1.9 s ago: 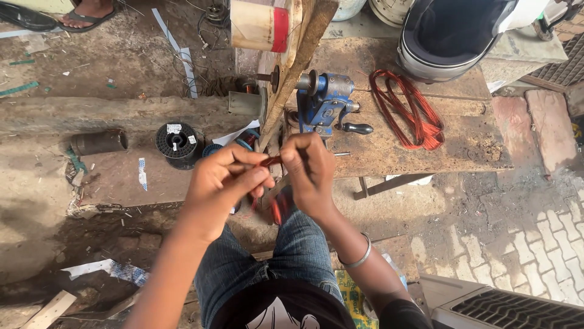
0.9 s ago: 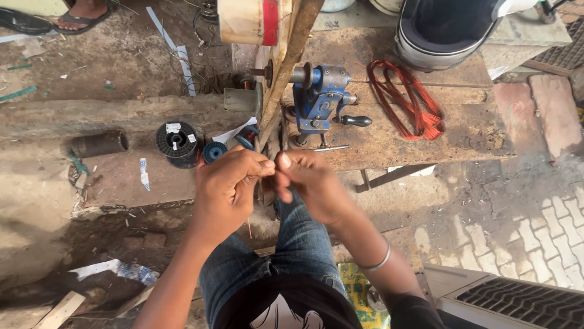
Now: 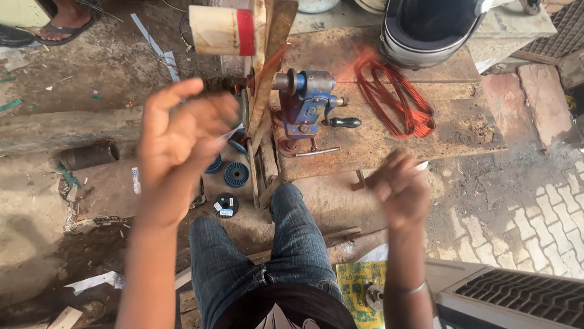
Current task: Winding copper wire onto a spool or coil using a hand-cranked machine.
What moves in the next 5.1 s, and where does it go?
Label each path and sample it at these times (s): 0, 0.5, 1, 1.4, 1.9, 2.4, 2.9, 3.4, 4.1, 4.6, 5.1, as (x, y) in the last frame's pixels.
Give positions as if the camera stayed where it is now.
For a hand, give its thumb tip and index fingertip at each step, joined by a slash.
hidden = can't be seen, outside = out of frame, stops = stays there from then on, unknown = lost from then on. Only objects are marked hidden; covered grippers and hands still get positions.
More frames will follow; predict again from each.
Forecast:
black crank handle on blue arm: (344, 122) (345, 124) (345, 128) (360, 135) (388, 75) (350, 67) (345, 137) (377, 82) (337, 118) (386, 112) (346, 68)
copper wire coil: (351, 71) (395, 99) stops
copper wire coil: hidden hidden hidden (235, 80) (239, 94) (240, 85) (240, 78) (237, 76) (232, 73) (238, 69) (240, 72)
left hand: (209, 135)/(197, 87) (232, 54)/(207, 30) (244, 207)/(257, 216) (247, 211)/(260, 221) (246, 212)/(254, 228) (247, 214)/(254, 231) stops
right hand: (395, 178)/(405, 181) (339, 130)/(348, 120) (332, 122)/(335, 127) (345, 127)/(356, 146) (390, 41)/(383, 68) (344, 56)/(343, 63) (330, 133)/(338, 137) (369, 62)/(375, 66) (317, 123)/(328, 118) (362, 100)/(369, 82) (354, 72)/(335, 43)

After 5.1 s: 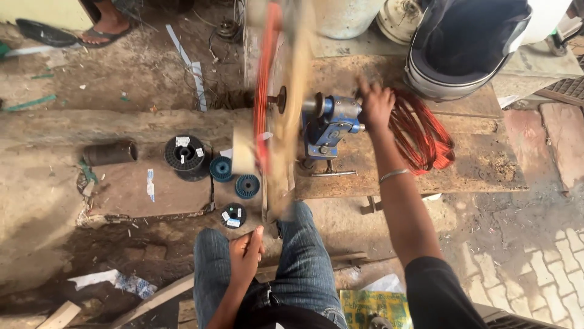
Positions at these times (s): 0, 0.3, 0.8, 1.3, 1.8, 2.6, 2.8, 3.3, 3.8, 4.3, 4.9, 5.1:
black crank handle on blue arm: (368, 95) (355, 160) (407, 120) (368, 105) (390, 165) (359, 131) (358, 165) (403, 101) (360, 132) (405, 149) (367, 118) (353, 150)
copper wire coil: (265, 90) (266, 95) (261, 98) (262, 104) (267, 93) (270, 95) (263, 89) (272, 110) (269, 81) (267, 98) (263, 85) (266, 83)
right hand: (376, 99)/(359, 70) (342, 157)/(352, 158) (377, 113)/(393, 100) (354, 123)/(355, 97) (367, 164)/(380, 166) (341, 136)/(349, 128) (345, 156)/(353, 163) (395, 90)/(395, 91) (341, 139)/(351, 126) (394, 132)/(398, 138) (348, 122)/(350, 104) (335, 154)/(348, 152)

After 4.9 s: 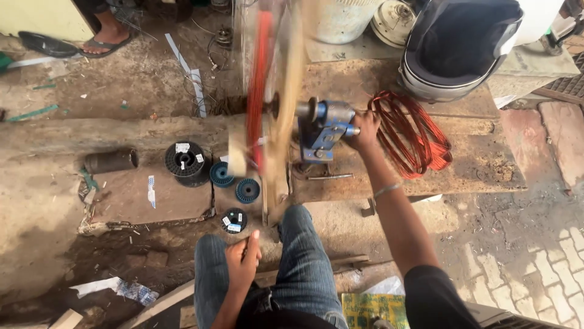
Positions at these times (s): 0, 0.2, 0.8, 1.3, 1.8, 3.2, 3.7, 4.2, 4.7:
black crank handle on blue arm: (361, 123) (349, 157) (388, 103) (349, 147) (395, 156) (387, 100) (351, 147) (397, 147) (359, 98)
copper wire coil: (258, 93) (262, 92) (254, 93) (253, 105) (264, 102) (258, 109) (265, 113) (263, 96) (265, 90)
left hand: (256, 236)/(258, 258) (255, 236)/(257, 257) (258, 237)/(260, 260) (254, 237)/(256, 260) (256, 239)/(258, 262) (256, 236)/(257, 259) (253, 235)/(256, 257) (254, 236)/(257, 261) (246, 211)/(247, 236)
right hand: (343, 128)/(344, 110) (331, 159)/(344, 157) (379, 90)/(380, 84) (338, 148)/(341, 144) (381, 136)/(384, 134) (379, 87)/(383, 83) (332, 159)/(341, 141) (371, 141)/(383, 130) (364, 103)/(356, 82)

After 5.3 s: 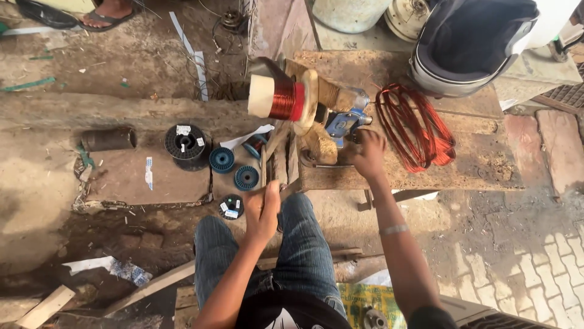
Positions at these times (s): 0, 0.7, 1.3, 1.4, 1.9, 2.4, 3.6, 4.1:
wooden winding frame with cream bobbins: (308, 106) (306, 94) (300, 97) (299, 99) (293, 111) (302, 103) (308, 87) (308, 87)
copper wire coil: (282, 101) (280, 78) (277, 76) (276, 78) (275, 85) (277, 83) hidden (288, 78)
left hand: (271, 184)/(269, 206) (296, 92)/(302, 66) (306, 81)/(300, 71) (293, 73)/(283, 63) (257, 63)/(272, 58) (258, 61)/(272, 53) (330, 93)/(317, 100) (325, 203)/(297, 172)
right hand: (345, 148)/(358, 130) (344, 100)/(331, 73) (369, 12)/outside (254, 152)/(253, 70) (299, 58)/(293, 40) (308, 29)/(303, 26) (410, 251)/(390, 264) (408, 210)/(404, 210)

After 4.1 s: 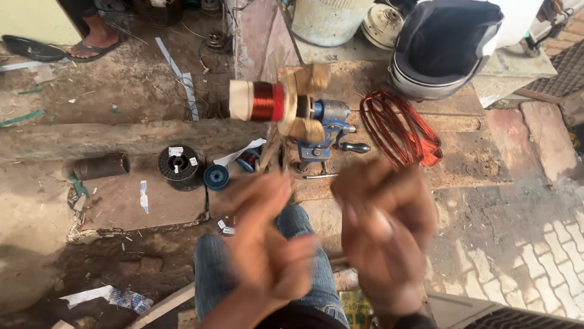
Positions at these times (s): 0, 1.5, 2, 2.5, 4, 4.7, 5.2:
copper wire coil: (263, 101) (246, 102) (244, 104) (204, 140) (282, 207) (275, 192) (279, 219)
left hand: (307, 216)/(278, 189) (265, 35)/(246, 61) (268, 40)/(238, 62) (188, 81)/(186, 119) (278, 178)/(276, 179) (267, 174)/(275, 163) (262, 178)/(276, 171)
right hand: (387, 217)/(384, 216) (250, 142)/(237, 136) (248, 133)/(232, 130) (245, 161)/(245, 155) (282, 164)/(286, 168) (297, 175)/(280, 168) (285, 182)/(271, 170)

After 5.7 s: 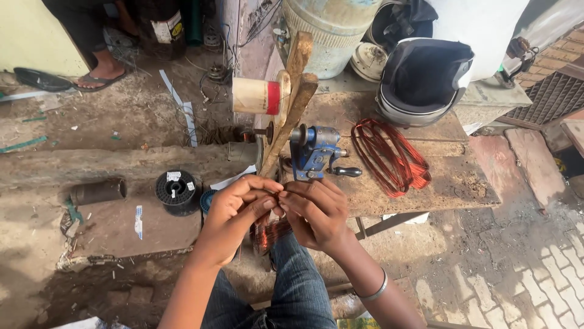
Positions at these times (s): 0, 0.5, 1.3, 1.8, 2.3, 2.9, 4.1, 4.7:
black crank handle on blue arm: (347, 171) (347, 171) (347, 171) (347, 171) (347, 171) (346, 172) (370, 164) (360, 109)
copper wire coil: (272, 222) (268, 217) (277, 217) (272, 215) (390, 148) stops
left hand: (273, 200)/(278, 189) (270, 196)/(271, 192) (257, 206)/(258, 204) (232, 179)/(212, 163) (157, 168)/(126, 161) (247, 117)/(227, 96) (251, 247)/(261, 264) (251, 248)/(260, 264)
right hand: (288, 202)/(285, 199) (283, 199)/(281, 186) (276, 231)/(282, 218) (307, 243)/(309, 246) (414, 238)/(412, 232) (322, 184)/(336, 171) (360, 143)/(365, 165) (354, 87)/(357, 100)

